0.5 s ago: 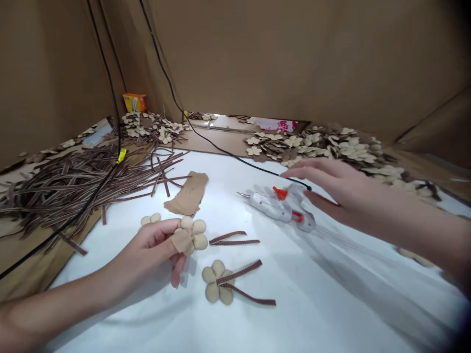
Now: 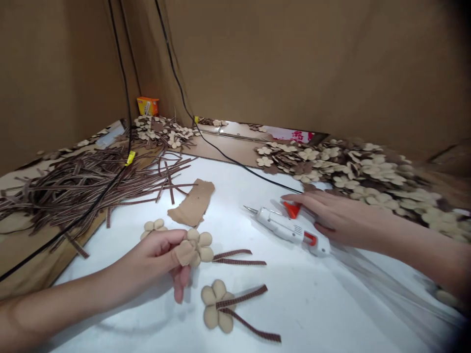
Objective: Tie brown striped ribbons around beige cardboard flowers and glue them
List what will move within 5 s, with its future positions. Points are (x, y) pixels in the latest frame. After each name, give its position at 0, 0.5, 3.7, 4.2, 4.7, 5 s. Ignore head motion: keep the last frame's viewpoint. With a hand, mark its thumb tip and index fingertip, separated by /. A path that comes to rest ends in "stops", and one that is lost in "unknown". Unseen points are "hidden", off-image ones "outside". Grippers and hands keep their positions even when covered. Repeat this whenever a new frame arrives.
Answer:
white hot glue gun: (293, 230) (309, 269) hidden hidden (313, 219) (308, 235)
left hand: (197, 246)/(193, 267) (199, 232)/(197, 260) (198, 237)/(202, 265) (197, 238)/(199, 266) (196, 236)/(198, 263) (192, 232)/(195, 262)
right hand: (317, 217)/(284, 204) (312, 245)/(280, 231) unknown

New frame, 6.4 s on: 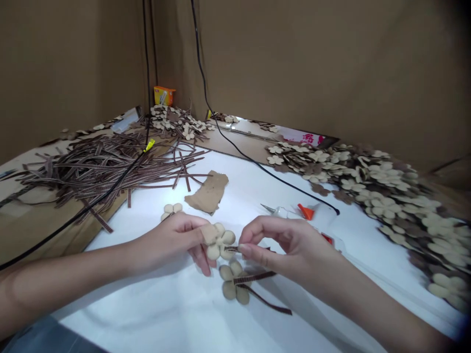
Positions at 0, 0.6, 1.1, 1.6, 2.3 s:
small beige cardboard flower: (220, 241) (221, 243) (221, 242) (220, 246) (215, 250)
brown striped ribbon: (249, 250) (246, 249) (245, 249) (248, 249) (240, 259)
left hand: (222, 230)/(220, 255) (223, 230)/(221, 256) (225, 233)/(221, 256) (233, 247)/(229, 259) (223, 252)/(219, 264)
right hand: (237, 243)/(242, 250) (234, 244)/(237, 249) (234, 243)/(237, 250) (234, 243)/(236, 250) (243, 227)/(239, 243)

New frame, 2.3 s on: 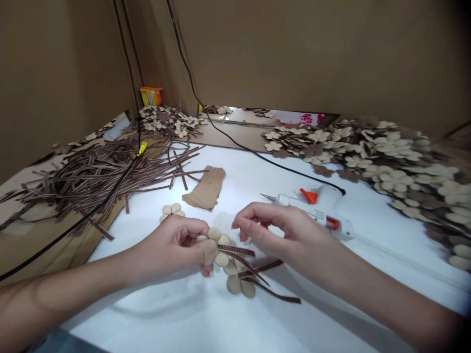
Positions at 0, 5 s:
small beige cardboard flower: (214, 247) (105, 127)
brown striped ribbon: (239, 254) (153, 126)
left hand: (222, 248)/(219, 261) (134, 136)/(136, 152)

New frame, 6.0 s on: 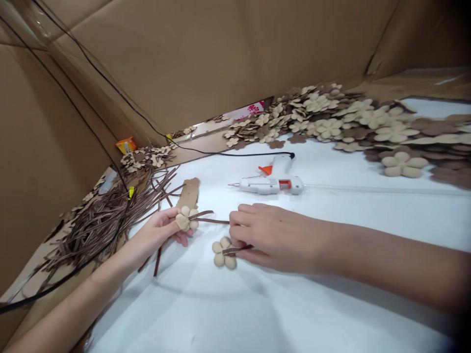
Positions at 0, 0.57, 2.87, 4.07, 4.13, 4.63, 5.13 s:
white hot glue gun: (269, 184) (269, 184) (269, 184) (269, 184) (269, 184) (278, 190) (275, 196)
small beige cardboard flower: (188, 220) (203, 239) hidden hidden hidden hidden hidden
brown striped ribbon: (206, 217) (220, 241) hidden hidden hidden hidden hidden
large beige flower with ribbon tails: (224, 253) (208, 245) hidden hidden hidden hidden hidden
small beige cardboard flower: hidden hidden hidden (217, 251) (217, 244) (201, 207) (201, 203)
large beige cardboard flower: hidden hidden hidden (241, 273) (241, 265) (222, 232) (223, 231)
left hand: (192, 218)/(195, 222) (202, 234)/(214, 242) (143, 179)/(144, 171) (244, 347)/(249, 273) (242, 344)/(248, 268) (207, 263)/(225, 232) (199, 241)/(206, 211)
right hand: (238, 247)/(247, 250) (224, 240)/(233, 241) unknown

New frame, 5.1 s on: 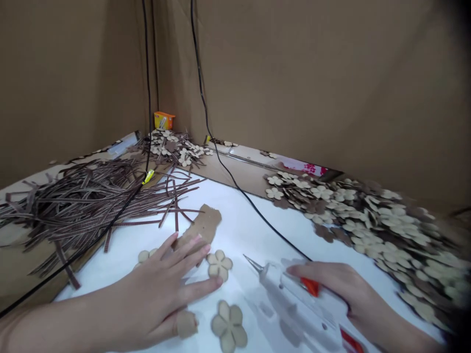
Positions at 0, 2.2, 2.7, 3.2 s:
white hot glue gun: (309, 312) hidden hidden outside
left hand: (191, 316)/(222, 282) (192, 307)/(221, 274) outside/(229, 343) outside/(230, 340)

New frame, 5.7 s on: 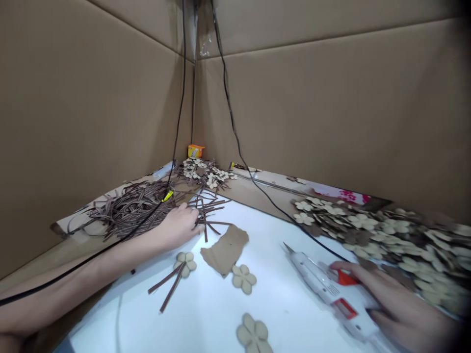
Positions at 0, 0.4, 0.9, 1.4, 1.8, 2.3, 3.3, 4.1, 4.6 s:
white hot glue gun: (333, 292) (329, 292) (347, 296) stops
brown striped ribbon: hidden (197, 207) (284, 258) (284, 279) (279, 289) (274, 283) (273, 283) (269, 281) (270, 280)
left hand: (203, 224)/(196, 224) (198, 207)/(192, 215) (279, 264)/(257, 267) (281, 285)/(262, 289) (275, 299)/(259, 302) (279, 299)/(267, 322) (288, 305)/(286, 309) (275, 295)/(271, 301) (270, 289)/(270, 303)
right hand: (367, 296)/(333, 265) (374, 298)/(328, 261) (338, 292)/(311, 266) (285, 290)/(270, 266) (278, 283)/(280, 291) (272, 269)/(279, 290) (270, 276)/(273, 290) (274, 271)/(269, 279) (278, 275)/(273, 285)

